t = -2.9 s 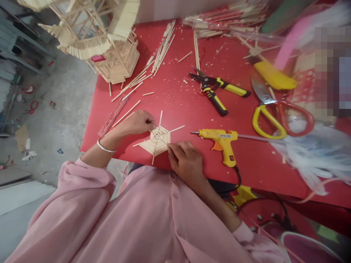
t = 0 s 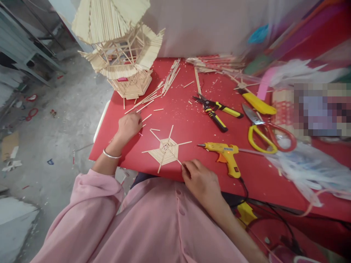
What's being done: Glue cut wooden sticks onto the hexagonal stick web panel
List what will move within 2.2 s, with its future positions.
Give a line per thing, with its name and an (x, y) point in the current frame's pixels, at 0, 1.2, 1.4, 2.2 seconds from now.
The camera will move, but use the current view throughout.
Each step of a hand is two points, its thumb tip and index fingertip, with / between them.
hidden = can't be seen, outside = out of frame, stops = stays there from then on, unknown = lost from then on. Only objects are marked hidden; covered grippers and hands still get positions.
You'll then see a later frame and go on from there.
short cut wooden stick: (156, 130) (157, 129) (153, 119) (166, 127)
thin wooden stick: (144, 121) (146, 137) (147, 135) (151, 128)
left hand: (139, 122)/(140, 123) (142, 142)/(144, 144) (143, 141)/(145, 144) (147, 126)/(149, 126)
right hand: (184, 165)/(183, 166) (164, 130)/(162, 131) (159, 118)/(157, 118) (173, 131)/(171, 131)

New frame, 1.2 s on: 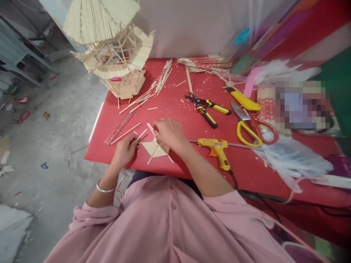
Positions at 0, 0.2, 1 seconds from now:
short cut wooden stick: (152, 127) (148, 118) (160, 126)
thin wooden stick: (141, 135) (141, 133) (145, 126)
left hand: (137, 140)/(139, 142) (138, 139)/(140, 142) (141, 124)/(144, 125)
right hand: (158, 127)/(156, 129) (154, 116)/(152, 117) (167, 128)/(166, 129)

